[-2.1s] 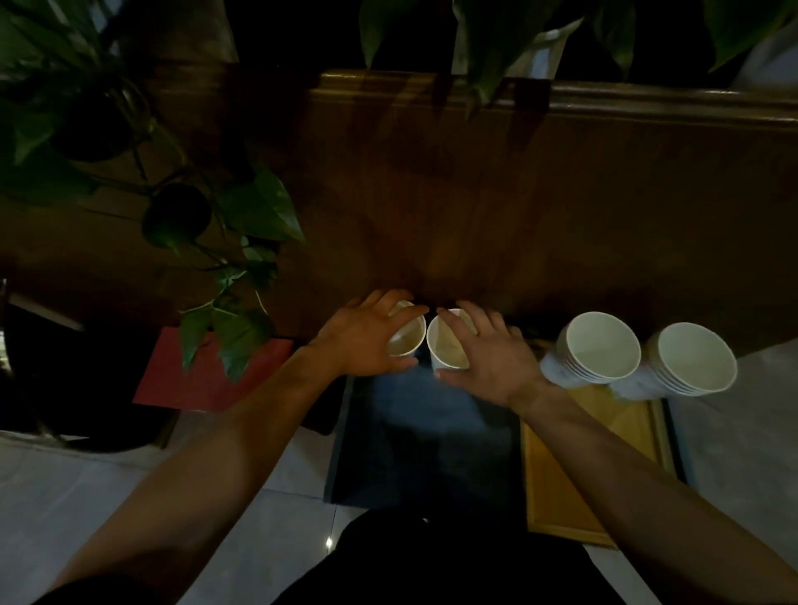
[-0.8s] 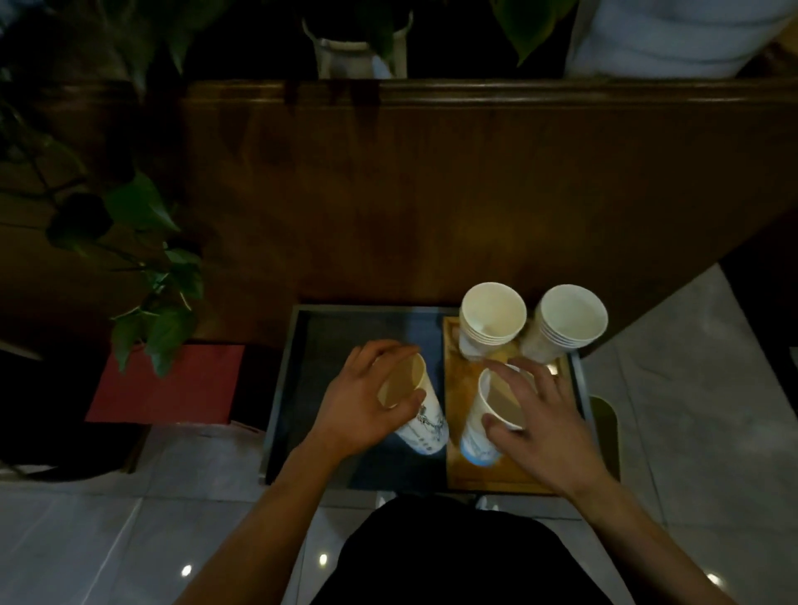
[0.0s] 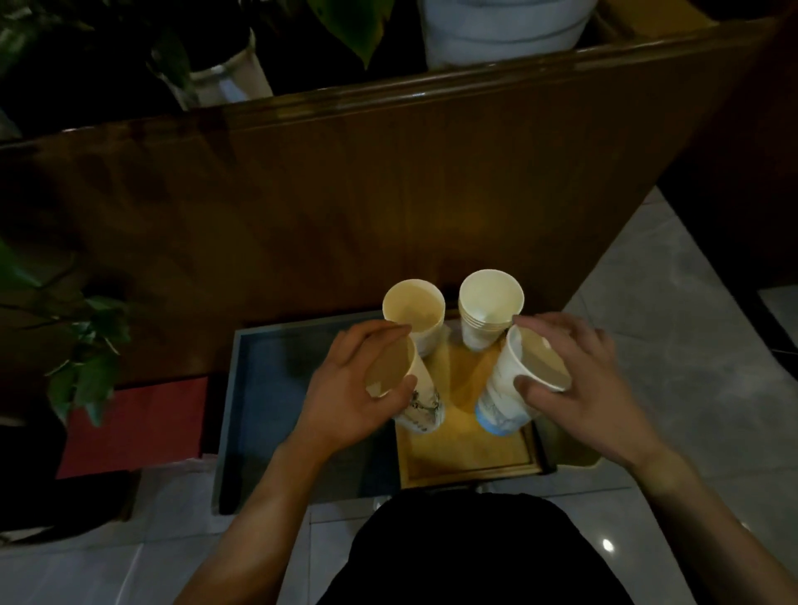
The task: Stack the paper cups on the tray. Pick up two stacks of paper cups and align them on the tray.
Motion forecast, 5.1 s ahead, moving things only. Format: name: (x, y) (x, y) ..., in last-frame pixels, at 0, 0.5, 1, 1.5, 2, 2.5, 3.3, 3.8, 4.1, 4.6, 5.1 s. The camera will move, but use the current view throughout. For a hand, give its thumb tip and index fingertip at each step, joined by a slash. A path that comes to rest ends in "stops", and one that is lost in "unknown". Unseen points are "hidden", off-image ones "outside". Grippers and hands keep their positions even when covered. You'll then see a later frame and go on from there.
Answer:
white printed paper cup: (407, 383) (393, 259) (403, 266) (413, 281) (423, 297) (422, 300) (418, 303) hidden hidden hidden hidden
white paper cup with blue base: (519, 378) (548, 246) (509, 262) (489, 278) (486, 288) (485, 293) (488, 295) hidden hidden hidden hidden
left hand: (410, 379)/(406, 327) (403, 260)/(383, 203) (418, 265)/(405, 218) (433, 290)/(421, 248) (445, 312)/(434, 267) (443, 317)/(434, 271) (437, 329)/(419, 278) (380, 383)/(376, 364) (389, 427)/(388, 421) (408, 484)/(406, 475) (431, 519)/(429, 488)
right hand: (519, 383)/(515, 318) (542, 260)/(555, 178) (494, 273)/(502, 208) (473, 296)/(477, 240) (465, 310)/(471, 259) (461, 320)/(470, 264) (465, 332)/(483, 260) (481, 384)/(495, 357) (484, 439)/(484, 421) (508, 490)/(504, 467) (552, 500)/(545, 484)

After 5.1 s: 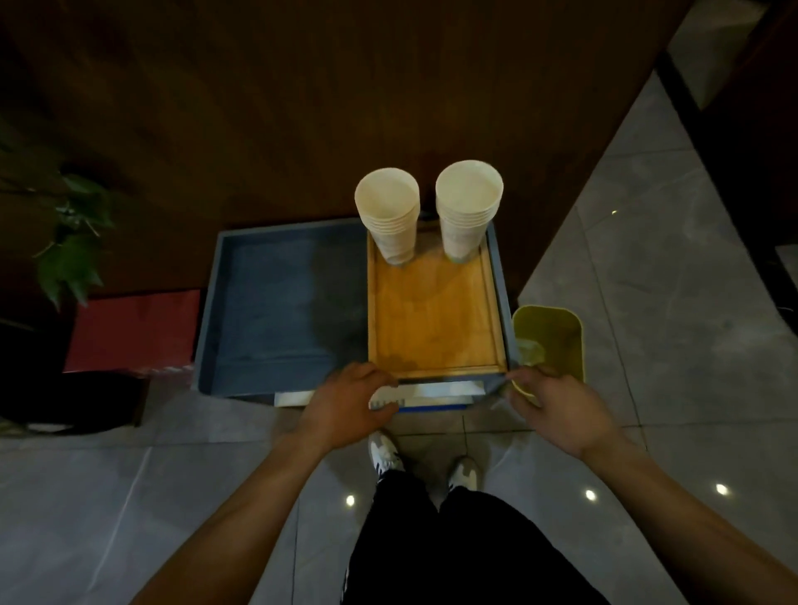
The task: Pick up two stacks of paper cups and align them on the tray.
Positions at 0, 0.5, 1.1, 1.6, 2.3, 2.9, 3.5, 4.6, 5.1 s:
left hand: (394, 404)/(395, 379) (402, 364)/(393, 337) (405, 265)/(358, 230) (413, 258)/(371, 227) (407, 261)/(377, 225) (415, 253)/(373, 223) (409, 259)/(371, 217) (408, 256)/(369, 214) (407, 246)/(368, 209)
right hand: (508, 390)/(505, 378) (483, 346)/(487, 323) (453, 271)/(489, 211) (452, 261)/(475, 205) (447, 265)/(477, 216) (453, 263)/(470, 211) (444, 270)/(476, 211) (444, 268)/(478, 210) (450, 259)/(474, 194)

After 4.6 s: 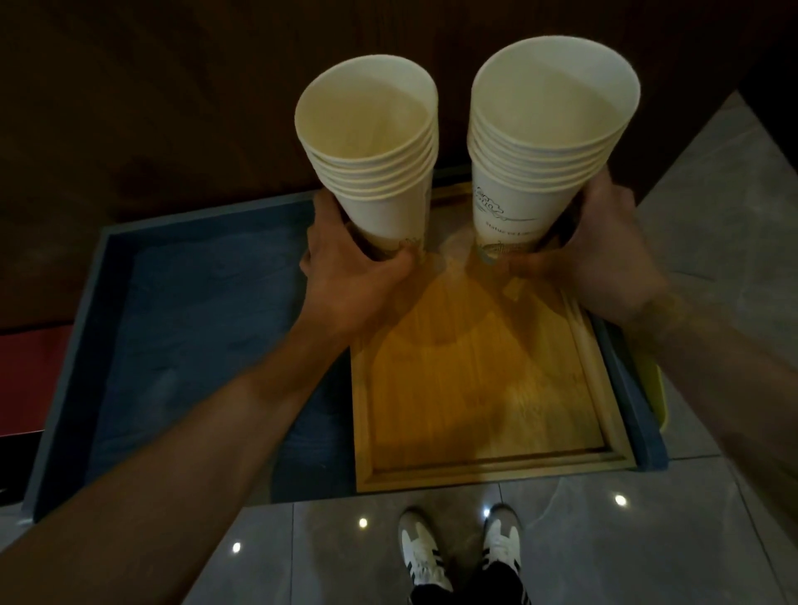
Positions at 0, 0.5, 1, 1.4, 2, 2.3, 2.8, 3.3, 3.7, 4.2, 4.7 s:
stack of white paper cups: (541, 146) (542, 144) (541, 148) (540, 148) (545, 155) (544, 154) (537, 152) (531, 160) (529, 159) (523, 160) (512, 158)
left hand: (423, 245)/(346, 170) (421, 227)/(342, 157) (414, 236)/(338, 155) (424, 213)/(311, 144) (405, 222)/(329, 145) (408, 223)/(332, 152) (424, 226)/(336, 164) (413, 226)/(340, 156) (419, 227)/(322, 157) (406, 226)/(338, 149) (422, 232)/(329, 148)
right hand: (494, 264)/(551, 150) (509, 246)/(549, 115) (496, 250)/(570, 114) (522, 242)/(555, 95) (506, 235)/(579, 121) (507, 241)/(582, 122) (515, 255)/(543, 123) (483, 253)/(557, 137) (518, 266)/(545, 107) (484, 259)/(537, 136) (484, 273)/(546, 124)

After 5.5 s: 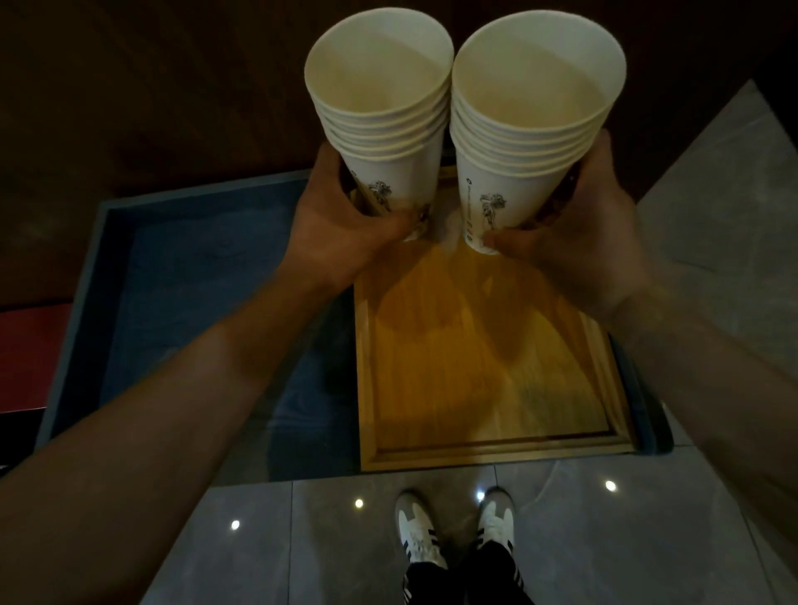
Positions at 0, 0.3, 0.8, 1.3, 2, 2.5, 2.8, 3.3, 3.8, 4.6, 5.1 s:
stack of white paper cups: (527, 126) (528, 127) (530, 120) (532, 118) (531, 115) (532, 118) (538, 111) (554, 96) (566, 93) stops
left hand: (419, 214)/(359, 134) (433, 207)/(334, 121) (419, 211)/(352, 125) (418, 220)/(343, 125) (416, 222)/(345, 126) (407, 207)/(339, 125) (408, 204)/(337, 118) (396, 200)/(327, 113) (396, 195)/(328, 107) (404, 209)/(326, 125) (397, 202)/(324, 117)
right hand: (478, 237)/(548, 117) (497, 244)/(558, 95) (492, 237)/(542, 113) (492, 245)/(552, 90) (491, 235)/(538, 93) (494, 200)/(544, 86) (499, 191)/(555, 75) (515, 175)/(575, 58) (532, 177)/(571, 60) (533, 186)/(592, 60) (529, 174)/(579, 58)

